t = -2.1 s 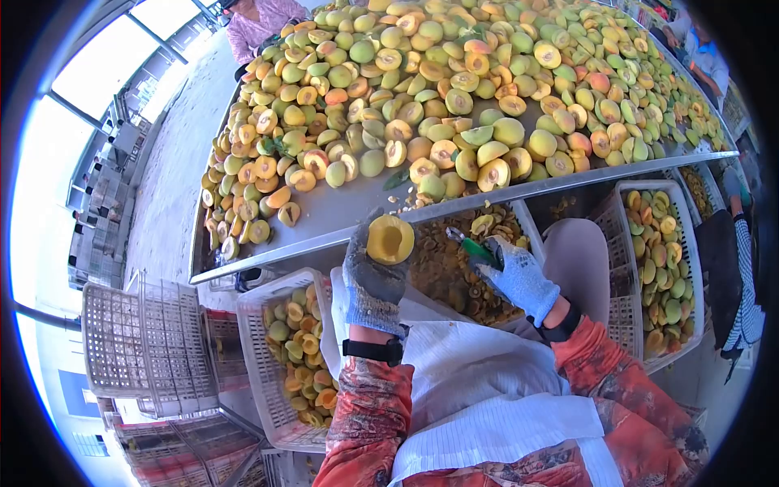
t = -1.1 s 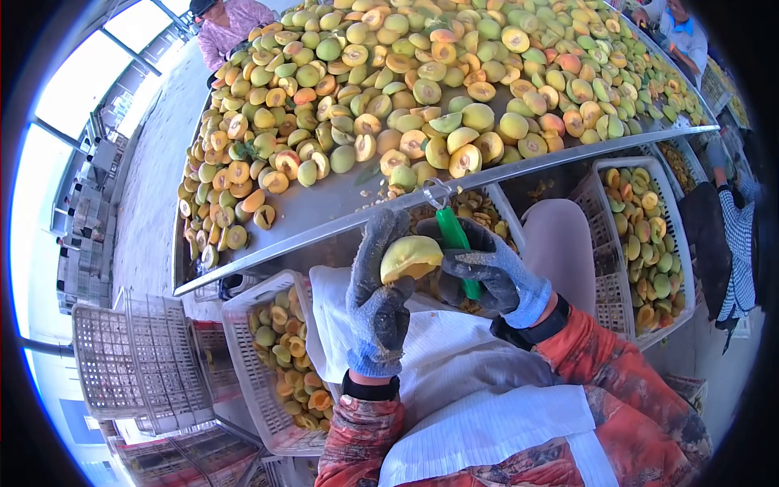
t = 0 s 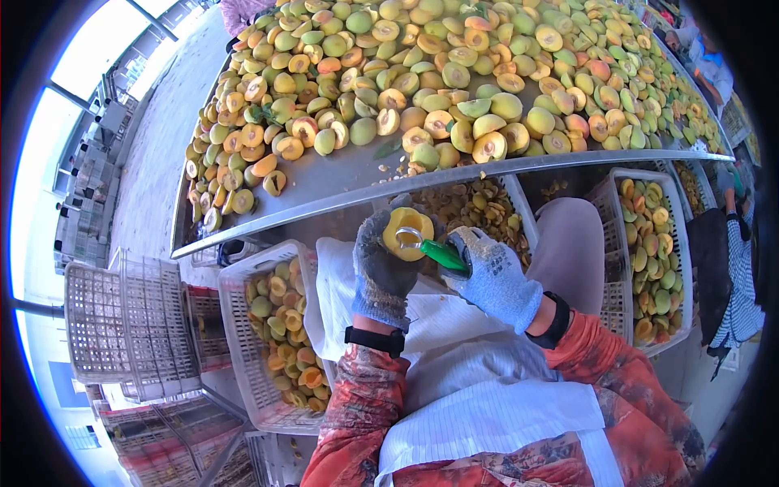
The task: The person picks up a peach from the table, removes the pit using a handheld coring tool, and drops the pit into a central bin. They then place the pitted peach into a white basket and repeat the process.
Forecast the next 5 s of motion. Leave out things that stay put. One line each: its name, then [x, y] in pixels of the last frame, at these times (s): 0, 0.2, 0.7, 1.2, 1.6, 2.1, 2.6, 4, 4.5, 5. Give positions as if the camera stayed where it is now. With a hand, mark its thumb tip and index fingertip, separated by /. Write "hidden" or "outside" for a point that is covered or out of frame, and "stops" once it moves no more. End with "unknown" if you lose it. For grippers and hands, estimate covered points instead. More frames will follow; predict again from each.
green-handled coring tool: [439, 253] [430, 260] [418, 281] [476, 229] [504, 223] [415, 250] [462, 230] [449, 249] [429, 278] [427, 302]
yellow-green peach half: [425, 157] [425, 157] [425, 157] [425, 157] [417, 151] [378, 218] [298, 291] hidden hidden hidden
pale green peach half: [475, 107] [475, 107] [475, 107] [475, 107] [475, 107] [475, 107] [475, 107] [400, 247] [404, 267] [406, 287]
peach pit: hidden hidden hidden hidden hidden hidden hidden [396, 243] [403, 268] [403, 271]
left hand: [395, 225]/[407, 207] [401, 224]/[406, 204] [369, 223]/[396, 206] [330, 208]/[321, 203] [424, 141]/[410, 136] [353, 199]/[381, 180] [303, 288]/[298, 280] [385, 224]/[403, 217] [382, 244]/[402, 228] [400, 279]/[401, 248]
right hand: [446, 268]/[453, 244] [437, 278]/[445, 261] [428, 301]/[423, 276] [481, 250]/[486, 220] [505, 242]/[508, 219] [426, 273]/[428, 245] [471, 253]/[461, 253] [445, 271]/[452, 243] [431, 301]/[442, 273] [427, 327]/[439, 302]

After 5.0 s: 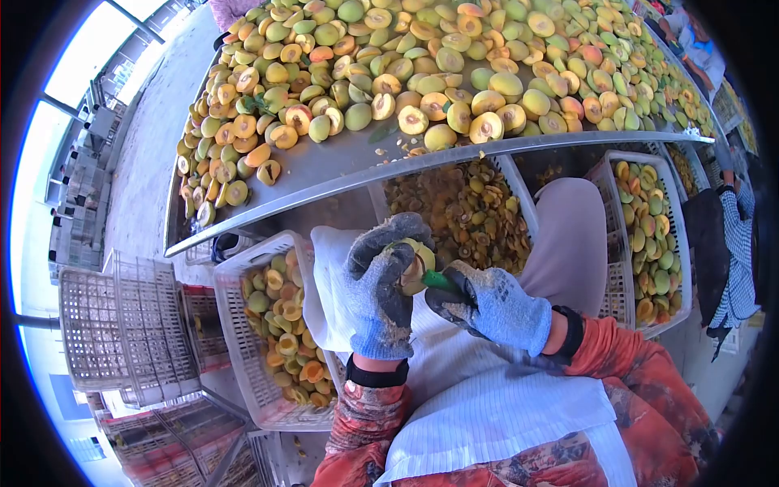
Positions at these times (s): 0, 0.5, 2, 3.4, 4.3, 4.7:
green-handled coring tool: [436, 280] [433, 267] [442, 278] [402, 273] [426, 261] [433, 263]
pale green peach half: [414, 263] [417, 247] [415, 262] [377, 240] [409, 225] [414, 234]
peach pit: [410, 247] [412, 249] [420, 265] [377, 245] hidden hidden
left hand: [409, 254]/[407, 222] [396, 233]/[402, 206] [411, 244]/[404, 223] [354, 221]/[360, 200] [396, 205]/[395, 194] [393, 206]/[406, 201]
right hand: [437, 306]/[447, 279] [426, 297]/[429, 275] [440, 299]/[441, 283] [415, 306]/[409, 266] [433, 297]/[439, 267] [449, 296]/[447, 260]

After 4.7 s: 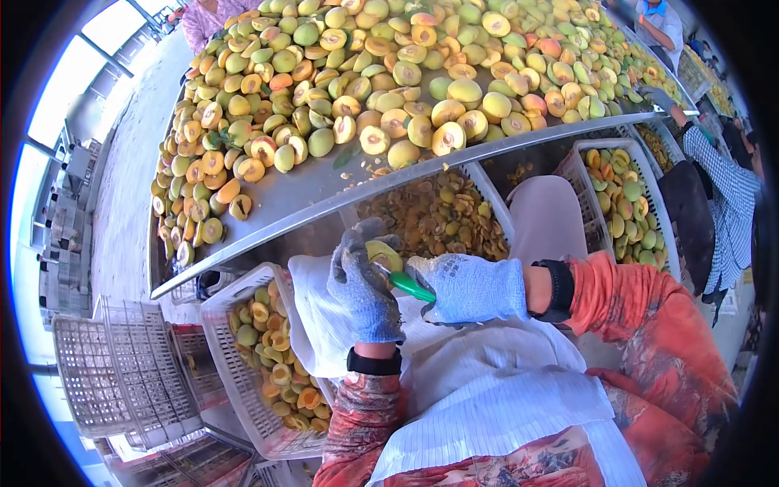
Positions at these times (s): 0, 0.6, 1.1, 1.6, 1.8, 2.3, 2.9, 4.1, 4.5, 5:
green-handled coring tool: [405, 284] [435, 225] [440, 219] [417, 274] [415, 283] [454, 215] [461, 198] [373, 298] [397, 299] [403, 262]
pale green peach half: [382, 258] [350, 237] [383, 240] [395, 246] [387, 244] hidden hidden hidden hidden hidden
yellow peach half: [375, 140] [375, 140] [375, 140] [375, 140] [375, 140] [375, 140] [337, 151] [341, 272] [360, 256] [382, 236]
left hand: [357, 234]/[370, 227] [339, 216]/[347, 203] [356, 214]/[384, 202] [363, 217]/[389, 206] [354, 221]/[376, 208] [281, 246]/[275, 230] [348, 146]/[347, 136] [315, 255]/[330, 239] [335, 237]/[344, 234] [360, 205]/[374, 201]
right hand: [424, 314]/[419, 279] [448, 246]/[437, 242] [453, 239]/[453, 213] [440, 292]/[430, 259] [429, 311]/[414, 280] [458, 237]/[460, 205] [465, 221]/[465, 190] [371, 295]/[379, 315] [398, 280]/[392, 319] [405, 266]/[409, 300]

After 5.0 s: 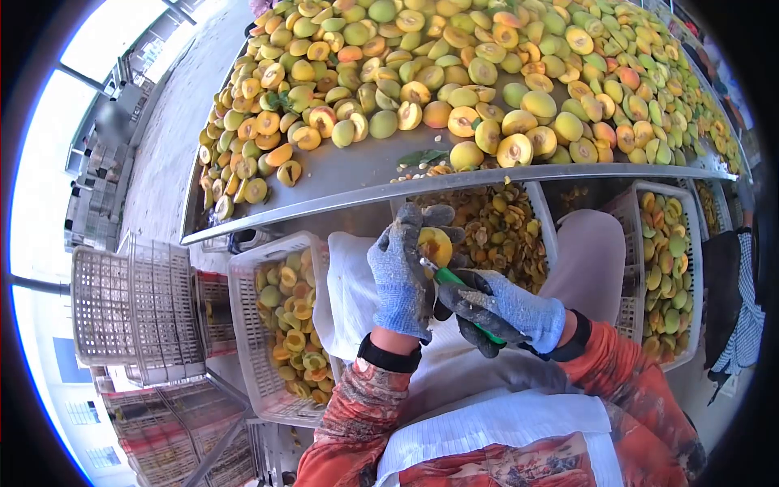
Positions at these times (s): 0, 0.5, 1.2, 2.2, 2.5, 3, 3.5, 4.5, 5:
green-handled coring tool: [448, 279] [490, 256] [530, 218] [454, 230] [457, 259] [544, 227] [517, 235] [455, 272] [453, 288]
yellow peach half: [433, 247] [479, 226] [458, 188] [440, 202] [370, 248] hidden hidden hidden hidden
yellow peach half: [488, 135] [488, 135] [488, 135] [488, 135] [488, 135] [488, 135] [409, 165] [423, 262] [436, 255]
left hand: [418, 210]/[432, 208] [476, 191]/[490, 198] [467, 180]/[465, 156] [431, 177]/[442, 162] [357, 234]/[365, 217] [479, 138]/[458, 122] [423, 161]/[429, 148] [426, 262]/[410, 228] [419, 233]/[422, 225]
right hand: [450, 286]/[444, 315] [502, 257]/[479, 306] [524, 236]/[516, 234] [479, 255]/[474, 215] [458, 283]/[458, 243] [537, 251]/[549, 217] [514, 260]/[523, 221] [457, 304]/[468, 277] [449, 322]/[456, 292]

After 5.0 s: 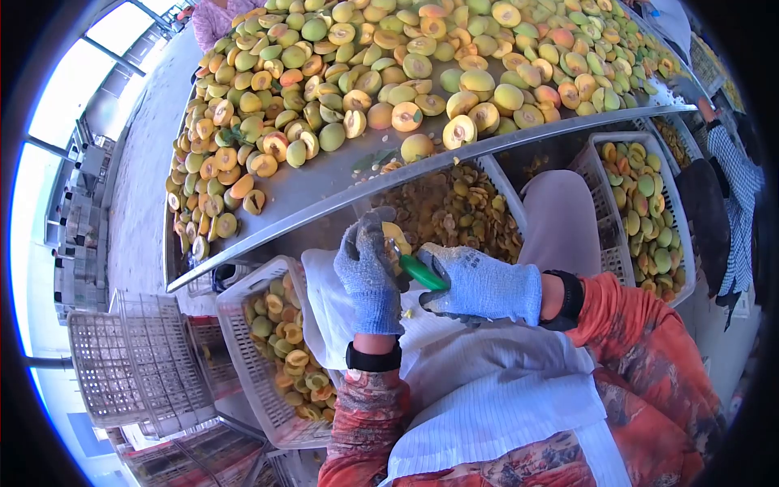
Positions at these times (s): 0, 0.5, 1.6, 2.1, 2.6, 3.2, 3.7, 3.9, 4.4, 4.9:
green-handled coring tool: [416, 269] [429, 248] [432, 222] [410, 261] [464, 224] [493, 195] [414, 236] [412, 258] [415, 251] [436, 261]
yellow peach half: [394, 242] [406, 220] [373, 218] [382, 234] hidden hidden hidden hidden hidden hidden
orange-yellow peach half: [417, 149] [417, 149] [417, 149] [417, 149] [417, 149] [397, 127] [385, 227] [385, 247] [394, 237] [413, 230]
left hand: [371, 223]/[376, 217] [384, 193]/[395, 186] [402, 214]/[370, 183] [349, 210]/[370, 188] [285, 279]/[273, 269] [398, 113]/[397, 108] [358, 199]/[378, 185] [380, 221]/[377, 197] [378, 210]/[380, 191] [409, 199]/[417, 188]
right hand: [420, 302]/[422, 272] [437, 279]/[422, 272] [430, 244]/[445, 230] [428, 278]/[418, 246] [466, 241]/[467, 208] [495, 213]/[494, 183] [417, 261]/[432, 235] [417, 287]/[427, 258] [416, 279]/[423, 273] [449, 280]/[424, 282]

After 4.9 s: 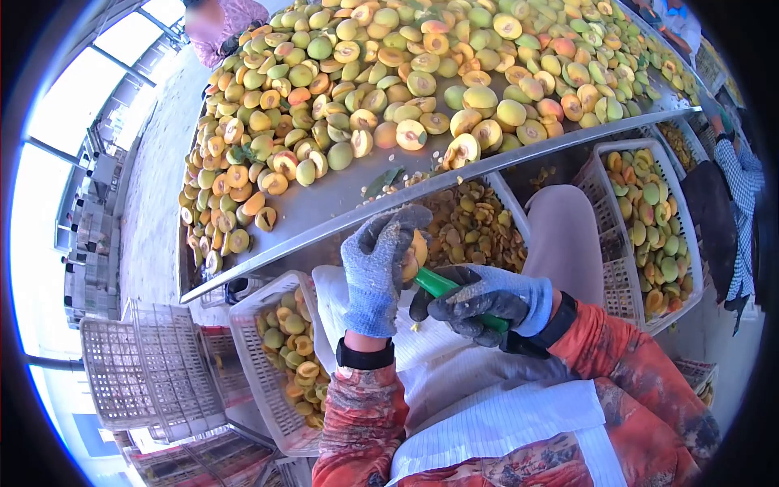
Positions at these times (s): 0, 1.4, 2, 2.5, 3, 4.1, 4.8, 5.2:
green-handled coring tool: [435, 284] [419, 277] [469, 238] [520, 186] [504, 200] [431, 273] [420, 311] [421, 282]
orange-yellow peach half: [414, 253] [393, 263] hidden hidden hidden hidden hidden hidden
large yellow peach half: [461, 152] [461, 152] [461, 152] [467, 149] [385, 167] [382, 262] [379, 298] [396, 275]
left hand: [408, 226]/[417, 213] [352, 234]/[389, 223] [293, 281]/[291, 274] [477, 156]/[460, 135] [387, 159]/[390, 153] [346, 253]/[369, 234] [381, 297]/[367, 269] [366, 266]/[380, 249]
right hand: [445, 303]/[424, 303] [438, 298]/[431, 261] [464, 256]/[468, 226] [518, 204]/[517, 181] [504, 216]/[504, 195] [433, 298]/[444, 270] [412, 339]/[424, 310] [440, 301]/[444, 273]

